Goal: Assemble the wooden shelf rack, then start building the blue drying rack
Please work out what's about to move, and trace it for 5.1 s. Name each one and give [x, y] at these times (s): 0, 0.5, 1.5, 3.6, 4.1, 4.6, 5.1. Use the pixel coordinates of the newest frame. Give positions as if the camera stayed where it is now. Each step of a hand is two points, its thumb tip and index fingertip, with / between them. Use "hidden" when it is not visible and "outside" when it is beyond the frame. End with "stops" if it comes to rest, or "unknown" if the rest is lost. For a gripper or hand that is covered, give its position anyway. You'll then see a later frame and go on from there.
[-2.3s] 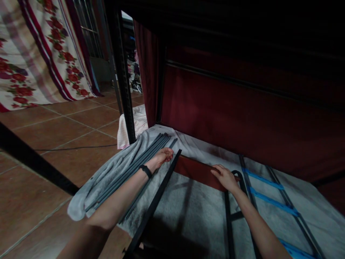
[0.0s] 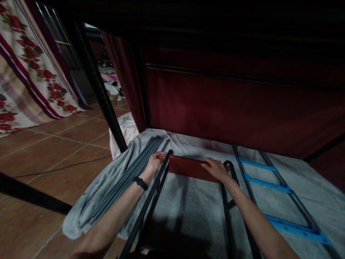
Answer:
right hand: [203, 164]/[202, 163] [203, 164]/[201, 164] [203, 164]/[202, 164] [203, 164]/[202, 162] [202, 164]/[202, 162] [202, 164]/[201, 162] [213, 158]/[210, 153]

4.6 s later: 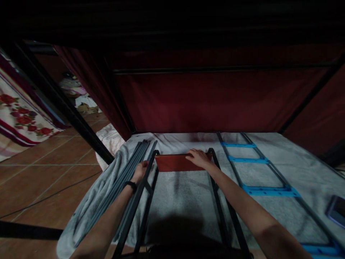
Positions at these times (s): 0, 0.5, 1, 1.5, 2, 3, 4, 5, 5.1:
left hand: [150, 158]/[149, 159] [179, 158]/[182, 152] [180, 156]/[181, 153] [180, 158]/[179, 154] [180, 158]/[179, 154] [182, 157]/[180, 156] stops
right hand: [187, 157]/[186, 156] [195, 150]/[192, 145] [226, 173]/[224, 172] [221, 173]/[219, 172] [218, 155]/[215, 155] [217, 153]/[212, 149] [216, 153]/[212, 155] [216, 150]/[214, 161] [217, 150]/[214, 159]

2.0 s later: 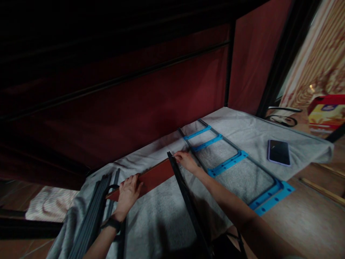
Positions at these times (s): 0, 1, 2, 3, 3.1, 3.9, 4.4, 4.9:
right hand: [177, 157]/[174, 159] [175, 156]/[169, 155] [174, 157]/[172, 160] stops

